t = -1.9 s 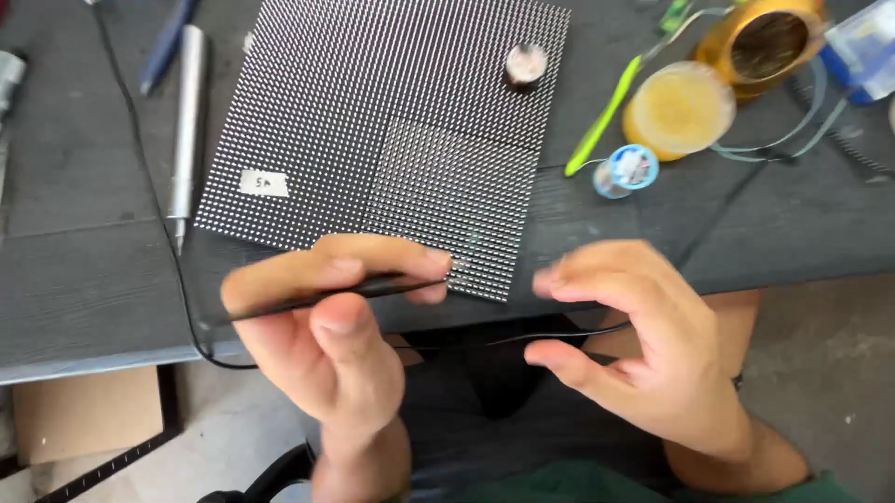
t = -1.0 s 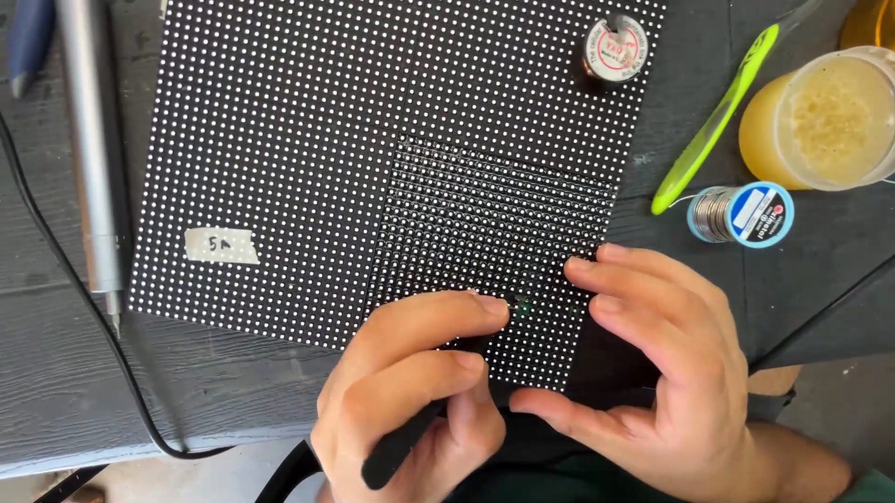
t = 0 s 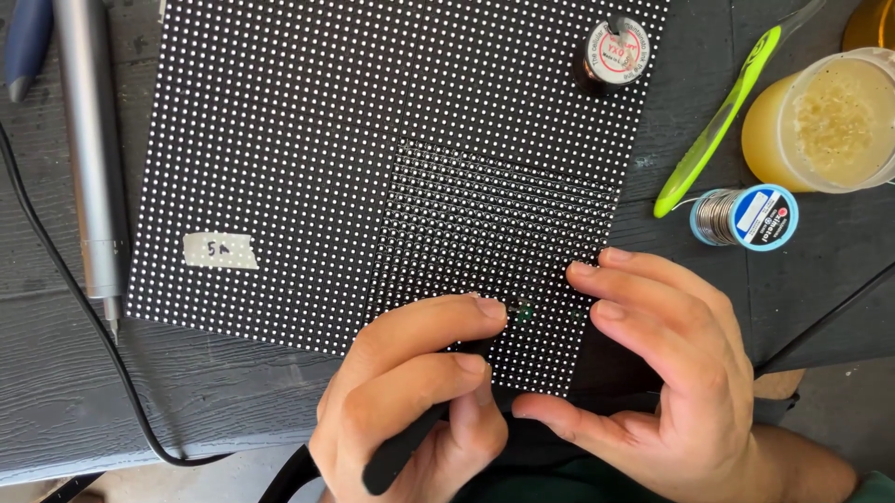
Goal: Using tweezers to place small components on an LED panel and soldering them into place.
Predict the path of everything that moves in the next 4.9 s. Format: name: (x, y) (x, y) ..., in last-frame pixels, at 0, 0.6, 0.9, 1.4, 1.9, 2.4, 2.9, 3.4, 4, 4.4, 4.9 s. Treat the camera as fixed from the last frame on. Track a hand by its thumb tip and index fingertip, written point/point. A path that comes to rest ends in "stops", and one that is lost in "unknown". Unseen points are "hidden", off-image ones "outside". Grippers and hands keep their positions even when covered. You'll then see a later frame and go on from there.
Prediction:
black curved tweezers: (438, 405) (441, 402) (438, 396) (441, 401) (459, 369) (459, 375) (456, 376) stops
left hand: (481, 380)/(472, 371) (483, 371)/(475, 367) (469, 371)/(465, 354) (468, 388)/(440, 371) (492, 415)/(491, 379) (500, 411)/(497, 375) (496, 413)/(496, 383) (493, 400)/(496, 381) (497, 385)/(497, 384) (494, 388)/(494, 387) (483, 418)/(480, 383)

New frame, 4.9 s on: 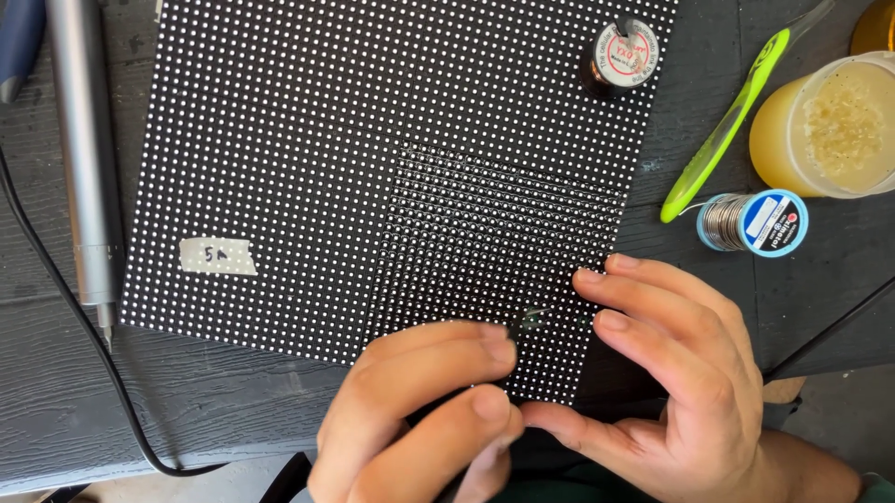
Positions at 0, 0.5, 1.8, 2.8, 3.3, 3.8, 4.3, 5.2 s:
black curved tweezers: (461, 394) (507, 428) (532, 411) (532, 415) (494, 400) (489, 400) (484, 400) (474, 414)
left hand: (497, 435)/(493, 398) (565, 423)/(521, 377) (577, 406)/(539, 364) (581, 405)/(543, 363) (530, 394)/(517, 356) (525, 373)/(503, 358) (523, 368)/(501, 353) (506, 388)/(492, 372)
right hand: (528, 416)/(610, 324) (546, 413)/(621, 323) (560, 410)/(638, 320) unknown

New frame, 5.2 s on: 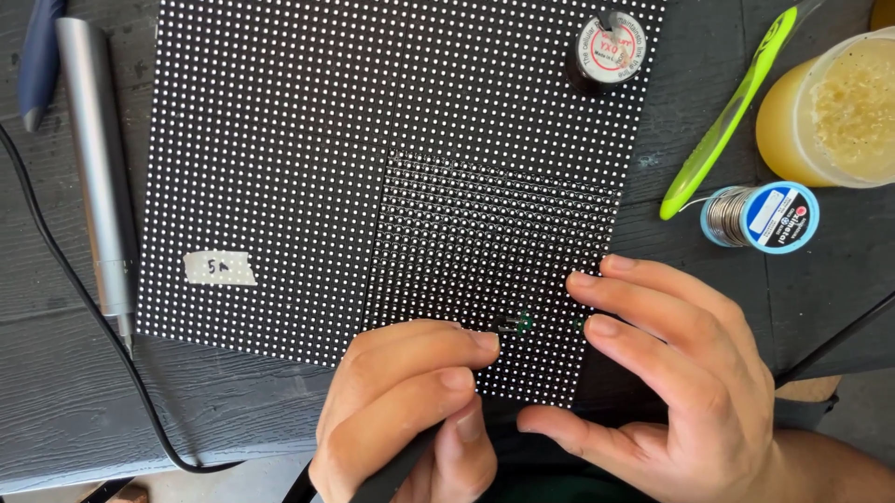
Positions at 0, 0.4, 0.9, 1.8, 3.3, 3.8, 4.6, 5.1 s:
black curved tweezers: (432, 428) (436, 424) (436, 425) outside outside outside outside outside
round plastic tub of yellow flux: (839, 110) (839, 110) (839, 110) (839, 110) outside hidden (750, 393) (715, 372)
left hand: (464, 402)/(454, 385) (470, 396)/(462, 382) (469, 396)/(468, 376) outside outside unknown
right hand: (525, 421)/(603, 325) (523, 423)/(602, 329) (523, 423)/(601, 327) (509, 498)/(648, 347) outside unknown

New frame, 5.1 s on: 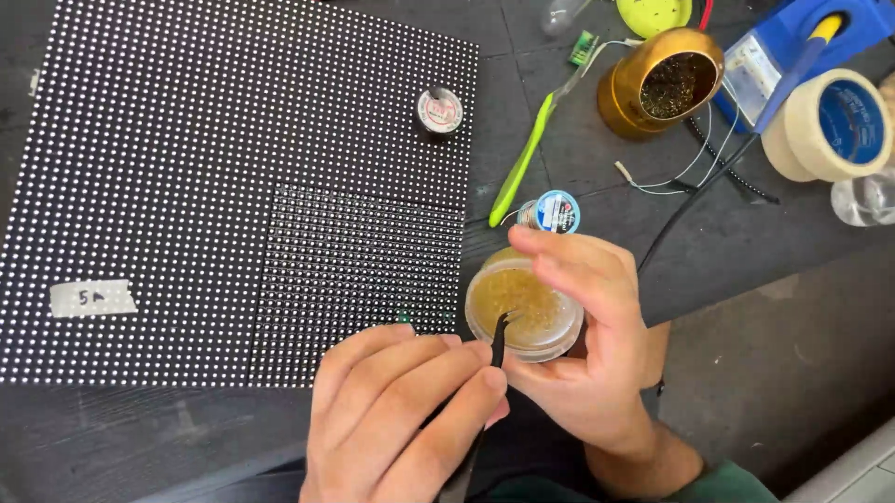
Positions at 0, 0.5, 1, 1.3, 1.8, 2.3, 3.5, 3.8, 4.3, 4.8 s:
black curved tweezers: (480, 419) (481, 424) (479, 422) (478, 422) (480, 419) (463, 432) (470, 351) (477, 353) (457, 391) (428, 383)
round plastic tub of yellow flux: (523, 305) (521, 308) (520, 309) (519, 310) (520, 311) (525, 304) (552, 242) stops
left hand: (502, 397)/(496, 378) (501, 390)/(502, 377) (493, 387)/(496, 379) (494, 392)/(496, 380) (492, 392)/(498, 377) (482, 413)/(479, 396) (486, 378)/(474, 352) (488, 366)/(473, 346) (484, 366)/(470, 345) (438, 400)/(422, 372)
right hand: (484, 323)/(542, 267) (480, 332)/(536, 276) (479, 338)/(533, 275) (474, 343)/(532, 276) (475, 350)/(530, 277) (474, 351)/(541, 264) (513, 338)/(515, 302) (507, 333)/(509, 297) (501, 328)/(503, 312) (498, 330)/(492, 305)

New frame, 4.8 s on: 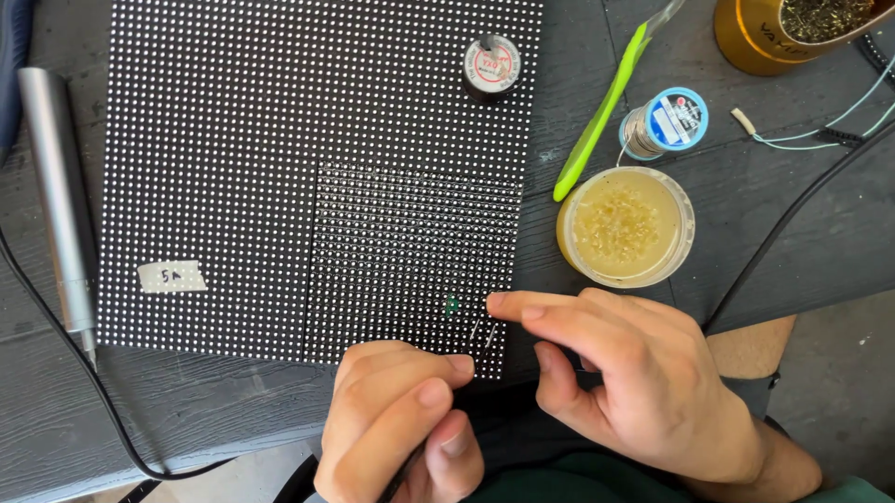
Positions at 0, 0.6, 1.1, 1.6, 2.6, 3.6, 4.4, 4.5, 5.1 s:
black curved tweezers: (441, 408) (378, 403) (446, 418) (448, 412) (458, 412) (478, 414) stops
left hand: (450, 429)/(436, 394) (391, 416)/(328, 406) (477, 403)/(465, 374) (477, 388)/(467, 363) (486, 391)/(476, 366) (503, 397)/(495, 364) (513, 394)/(499, 364) stops
right hand: (542, 336)/(531, 313) (614, 355)/(656, 304) (576, 297)/(663, 208) (565, 289)/(649, 203) (567, 293)/(646, 203) (573, 300)/(644, 203) (581, 311)/(642, 208) stops

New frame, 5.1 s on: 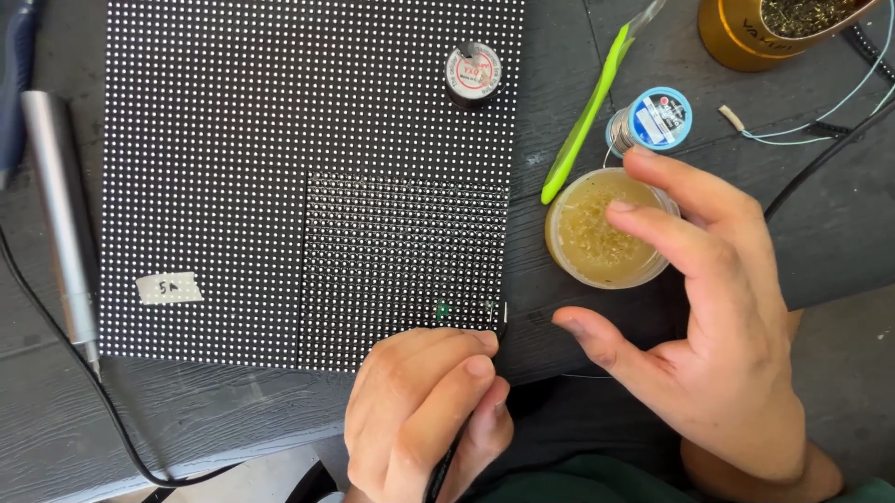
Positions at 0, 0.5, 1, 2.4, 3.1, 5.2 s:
black curved tweezers: (467, 419) (472, 424) (468, 426) (431, 432) (426, 416) (408, 373)
left hand: (496, 395)/(484, 367) (497, 398)/(487, 373) (500, 403)/(481, 375) (459, 409)/(444, 385) (454, 388)/(440, 369) (430, 359)/(389, 397)
right hand: (566, 315)/(621, 213) (568, 314)/(624, 212) (595, 438)/(591, 415) (632, 332)/(675, 287) (635, 311)/(711, 256) outside

